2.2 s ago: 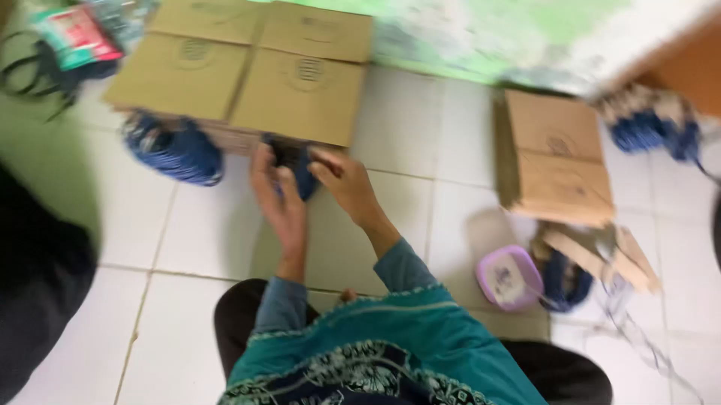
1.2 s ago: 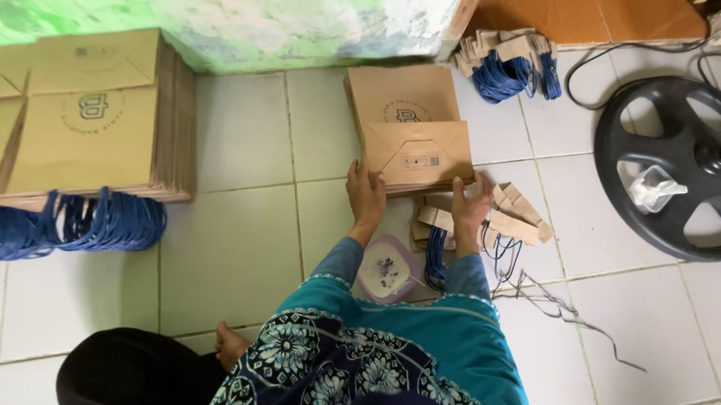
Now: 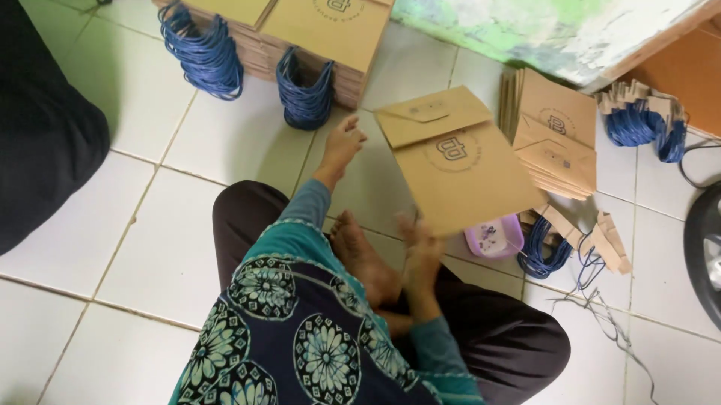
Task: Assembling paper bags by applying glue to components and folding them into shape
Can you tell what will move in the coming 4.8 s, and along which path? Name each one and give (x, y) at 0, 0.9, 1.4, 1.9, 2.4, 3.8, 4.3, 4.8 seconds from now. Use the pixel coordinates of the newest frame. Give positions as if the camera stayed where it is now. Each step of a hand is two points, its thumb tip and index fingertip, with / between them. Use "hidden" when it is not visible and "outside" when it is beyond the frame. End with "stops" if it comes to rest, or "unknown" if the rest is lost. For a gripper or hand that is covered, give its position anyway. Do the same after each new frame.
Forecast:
brown paper bag with logo: (455, 160) (400, 163) (397, 182) (403, 200) stops
thin wooden glue stick: (517, 247) (517, 247) (517, 247) (517, 247) (517, 247) (497, 250) (426, 195) (410, 178)
left hand: (361, 132)/(358, 117) (365, 208)/(369, 190) (368, 225)/(368, 218) (382, 209)/(381, 205) (402, 165)/(397, 160) stops
right hand: (426, 219)/(431, 210) (414, 229)/(416, 227) (419, 231)/(422, 229) (426, 248)/(433, 247) (407, 250)/(410, 226) (495, 255)/(497, 252) (433, 211)/(434, 209) (417, 192)/(418, 192)

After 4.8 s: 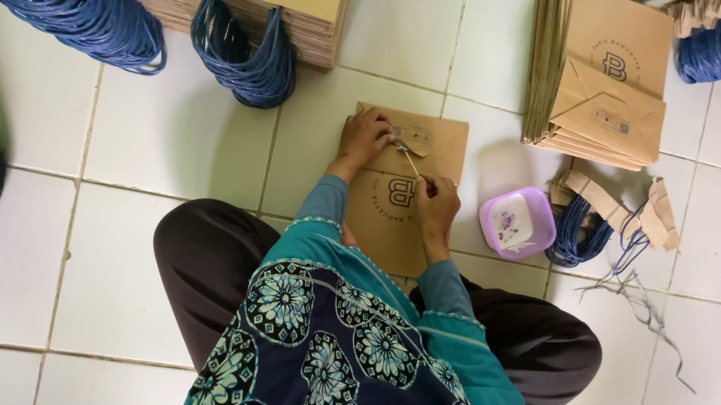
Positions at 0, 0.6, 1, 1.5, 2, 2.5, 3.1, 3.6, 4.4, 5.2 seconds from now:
thin wooden glue stick: (411, 164) (401, 162) (420, 173) (409, 167) (538, 230) (520, 246) stops
left hand: (394, 139)/(391, 137) (393, 140)/(390, 138) (392, 140)/(390, 137) (391, 141)/(390, 138) (382, 158)/(394, 150) (382, 164)/(396, 149) (381, 162)/(393, 149) (382, 161)/(393, 149) (380, 170)/(392, 157) (391, 189)/(391, 182)
right hand: (421, 178)/(422, 177) (404, 176)/(405, 172) (423, 189)/(423, 185) (413, 182)/(413, 180) (541, 243)/(544, 243) (390, 166)/(399, 145) (410, 170)/(409, 149) (419, 163)/(423, 141) (394, 186)/(403, 162) (461, 246)/(454, 240)

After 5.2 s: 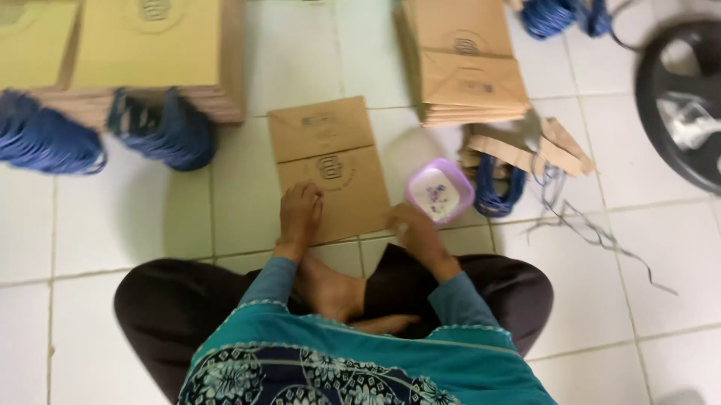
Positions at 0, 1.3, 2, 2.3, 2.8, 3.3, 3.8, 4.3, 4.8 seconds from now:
thin wooden glue stick: (444, 209) (444, 209) (444, 209) (444, 209) (444, 209) (442, 203) (440, 197) (449, 194) (380, 215)
blue cord handle with paper strip: hidden (513, 157) (366, 220) (353, 215) (345, 216) (338, 234) stops
blue cord handle with paper strip: hidden hidden (369, 232) (356, 232) (349, 236) stops
left hand: (322, 200)/(320, 193) (479, 161)/(484, 140) (345, 244)/(337, 219) (349, 241)/(324, 212) (347, 249)/(348, 220) (323, 224)/(355, 223) (350, 229)/(364, 226) (347, 226)/(363, 224) (348, 226)/(370, 225)
right hand: (395, 226)/(385, 223) (524, 188)/(526, 184) (396, 235)/(399, 230) (384, 231)/(388, 225) (371, 237)/(373, 232) (406, 213)/(408, 206) (436, 197)/(435, 193) (445, 193)/(443, 189) (388, 223)/(384, 216)

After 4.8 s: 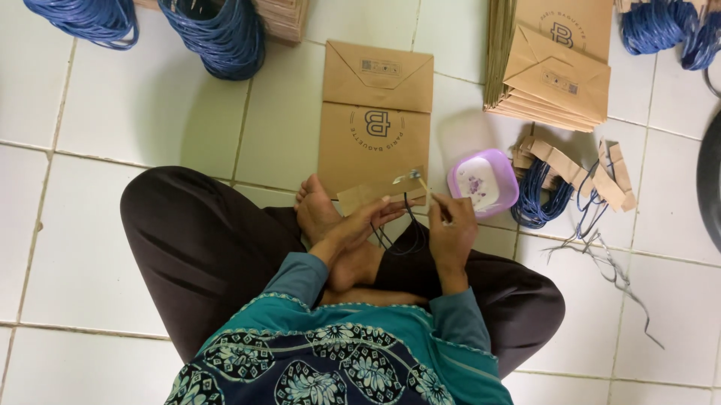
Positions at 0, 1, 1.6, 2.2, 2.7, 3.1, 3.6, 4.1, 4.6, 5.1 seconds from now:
thin wooden glue stick: (427, 190) (408, 193) (425, 191) (431, 185) (420, 193) (401, 201) (402, 202) (406, 201) (407, 201) (393, 205)
left hand: (391, 191)/(412, 198) (390, 191)/(410, 200) (388, 189)/(410, 196) (391, 190)/(412, 198) (387, 191)/(408, 194) (386, 202)/(403, 194) stops
right hand: (434, 202)/(433, 193) (413, 204)/(414, 196) (433, 202)/(431, 195) (438, 196)/(438, 190) (427, 202)/(427, 198) (407, 212)/(407, 204) (408, 213)/(407, 204) (412, 211)/(412, 204) (414, 211)/(413, 201) (398, 212)/(397, 206)

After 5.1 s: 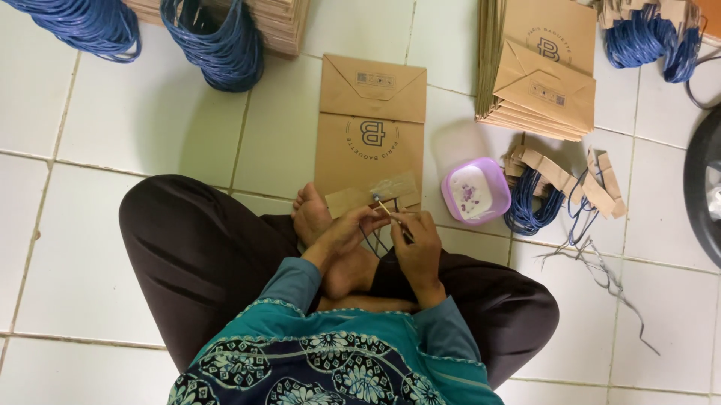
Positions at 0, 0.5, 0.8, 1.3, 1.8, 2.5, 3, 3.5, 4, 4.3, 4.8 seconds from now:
thin wooden glue stick: (388, 211) (384, 214) (408, 208) (392, 209) (502, 207) (498, 205) (396, 201) (382, 204) (369, 207) (371, 206) (362, 208)
right hand: (393, 219)/(392, 213) (393, 221)/(391, 215) (415, 214)/(413, 206) (395, 216)/(396, 209) (502, 208)/(504, 207) (501, 207)/(504, 205) (401, 203)/(403, 199) (389, 208)/(390, 203) (379, 209)/(379, 206) (381, 209)/(379, 206) (372, 208)/(372, 208)

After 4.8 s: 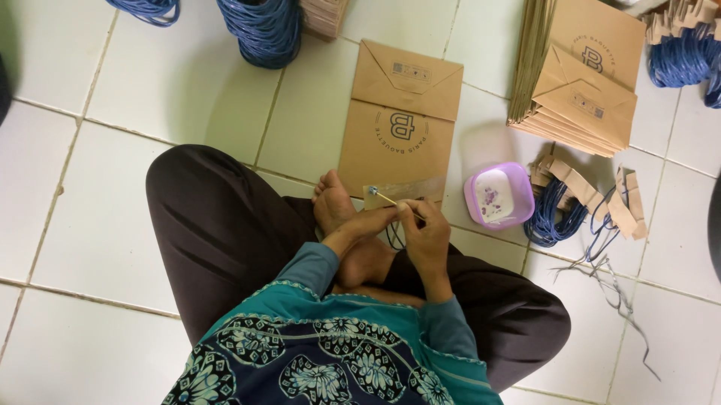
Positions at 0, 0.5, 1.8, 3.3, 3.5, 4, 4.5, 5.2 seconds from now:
thin wooden glue stick: (391, 201) (392, 199) (390, 205) (399, 204) (430, 197) (507, 226) hidden hidden
blue cord handle with paper strip: (402, 192) (404, 191) (401, 187) (395, 183) (399, 181) (393, 175) (504, 165) (494, 177)
blue cord handle with paper strip: hidden hidden (404, 200) (400, 199) (402, 199) (400, 197) (413, 194) (400, 147)
left hand: (418, 208)/(410, 209) (426, 205)/(413, 206) (426, 205)/(410, 203) (415, 205)/(413, 197) (403, 208)/(420, 191) (417, 200)/(412, 195) (383, 203)/(391, 189) (368, 203)/(391, 172)
right hand: (400, 203)/(399, 203) (402, 200)/(402, 201) (397, 209)/(398, 204) (406, 208)/(406, 204) (439, 202)/(440, 200) (430, 202)/(431, 203) (498, 212)/(487, 207) (494, 227)/(477, 241)

